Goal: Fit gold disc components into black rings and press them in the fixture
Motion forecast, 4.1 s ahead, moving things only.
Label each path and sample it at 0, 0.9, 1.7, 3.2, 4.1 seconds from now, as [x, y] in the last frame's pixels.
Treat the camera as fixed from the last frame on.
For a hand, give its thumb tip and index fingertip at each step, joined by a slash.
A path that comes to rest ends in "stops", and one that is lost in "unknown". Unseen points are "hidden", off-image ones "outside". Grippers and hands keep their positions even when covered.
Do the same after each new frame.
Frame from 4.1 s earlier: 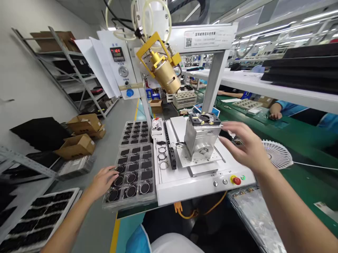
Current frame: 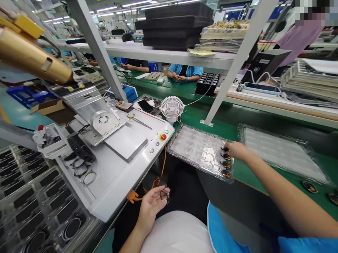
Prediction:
black ring: [164, 196] [164, 212] [149, 210] [150, 201] [153, 207]
black disc with gold tab: hidden [163, 193] [147, 188] [151, 200] [153, 207]
left hand: [165, 198]/[164, 187] [167, 228]/[162, 189] [147, 221]/[147, 188] [155, 214]/[148, 192] [160, 223]/[147, 197]

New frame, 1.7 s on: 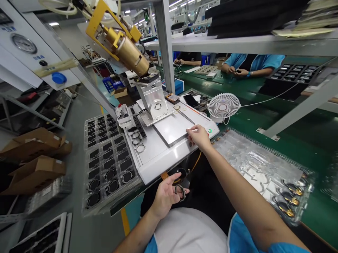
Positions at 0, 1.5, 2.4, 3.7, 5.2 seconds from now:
black ring: [180, 192] [182, 186] [184, 191] [171, 177] [261, 181]
black disc with gold tab: [181, 173] [184, 185] [185, 191] [171, 177] [261, 181]
left hand: [178, 199]/[179, 174] [185, 198]/[181, 177] [188, 207]/[180, 180] [173, 182]/[171, 170] [193, 198]/[191, 180]
right hand: [185, 129]/[191, 130] [188, 182]/[192, 185] [182, 191]/[191, 184] [182, 130]/[189, 135] [257, 184]/[261, 189]

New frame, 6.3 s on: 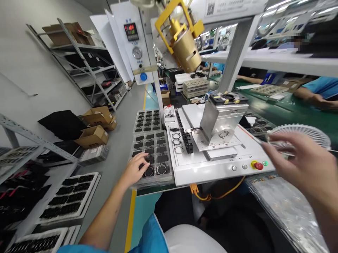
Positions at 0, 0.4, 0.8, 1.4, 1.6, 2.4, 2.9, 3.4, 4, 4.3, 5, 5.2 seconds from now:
black ring: [226, 97] [225, 96] [267, 110] [263, 218] [260, 215] [253, 177] [256, 181] [220, 210] [223, 214] [223, 216] [225, 226] [218, 217]
black ring: [149, 159] [149, 159] [144, 142] [231, 94] [229, 95] [230, 90] stops
black disc with gold tab: outside outside outside outside outside outside outside outside outside outside [247, 199] [242, 201]
left hand: [149, 163]/[148, 168] [142, 165]/[142, 168] [154, 139]/[151, 144] [249, 99]/[228, 103] [251, 115]/[230, 99] [233, 141]/[228, 124] [217, 212]/[215, 208] [217, 214]/[219, 200] [225, 218]/[224, 206] [226, 219]/[226, 207] [221, 236]/[225, 192] [215, 220]/[221, 193]

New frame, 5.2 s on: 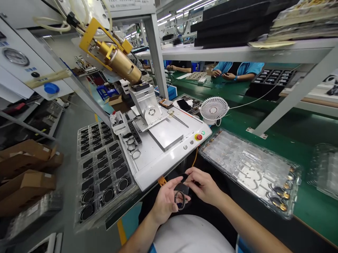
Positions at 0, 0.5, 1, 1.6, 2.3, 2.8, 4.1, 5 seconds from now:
black ring: [180, 200] [175, 200] [189, 208] [189, 207] [180, 194] [179, 195] [166, 181] [175, 187]
black disc with gold tab: [184, 179] [173, 178] [183, 174] [186, 179] [179, 191] [180, 191] [167, 180] [169, 185]
left hand: [175, 207]/[180, 176] [174, 214]/[174, 176] [196, 223]/[189, 182] [195, 228]/[191, 190] [182, 208]/[176, 185] [183, 210]/[174, 185] [169, 188]/[166, 176] [183, 196]/[167, 172]
right hand: [187, 180]/[187, 184] [178, 131]/[186, 134] [183, 175]/[181, 176] [185, 182]/[187, 180] [180, 193]/[188, 194] [177, 197]/[186, 192] [176, 143]/[184, 147] [174, 189]/[183, 190]

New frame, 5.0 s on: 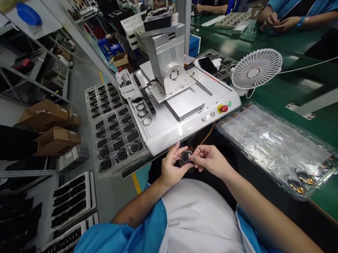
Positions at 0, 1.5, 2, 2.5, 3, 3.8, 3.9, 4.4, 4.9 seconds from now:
black ring: [160, 14] [160, 14] [167, 18] outside [241, 135] [225, 119] [226, 120] [206, 146] [197, 160]
black ring: [135, 148] [130, 152] [114, 149] [155, 3] [173, 16] outside stops
left hand: [193, 166]/[179, 142] [140, 154]/[135, 157] [118, 150]/[121, 155] [160, 0]/[153, 23] [184, 32]/[175, 31] [188, 170]/[188, 166] [191, 172]/[190, 167] [192, 164]/[193, 154] [196, 162]/[195, 152]

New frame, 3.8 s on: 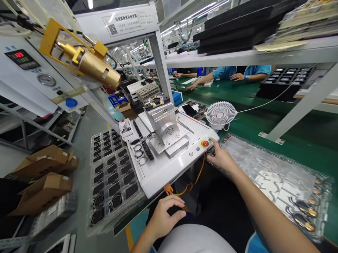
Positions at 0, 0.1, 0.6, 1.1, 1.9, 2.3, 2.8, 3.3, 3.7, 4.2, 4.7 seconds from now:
black ring: [211, 153] [211, 153] [197, 182] [193, 198] [197, 214] [180, 205] [180, 206] [175, 203] [185, 208] [189, 212] [191, 215]
black disc with gold tab: [305, 207] [305, 207] [305, 207] [305, 207] [233, 190] [187, 181] [187, 187] [178, 181] [179, 183] [187, 185] [190, 190]
left hand: [185, 212]/[185, 208] [189, 216]/[188, 209] [189, 205]/[189, 193] [192, 202]/[191, 189] [196, 221]/[203, 200] [175, 212]/[184, 184] [178, 215]/[186, 186] [172, 210]/[177, 181] [193, 224]/[179, 183] [198, 236]/[187, 190] [198, 236]/[189, 190]
right hand: [209, 155]/[211, 139] [209, 156]/[210, 140] [197, 187]/[199, 165] [214, 196]/[213, 183] [235, 193]/[234, 200] [189, 181]/[187, 174] [190, 188]/[189, 193] [183, 136]/[190, 137] [183, 181]/[184, 182] [189, 181]/[190, 185] [190, 185]/[194, 188]

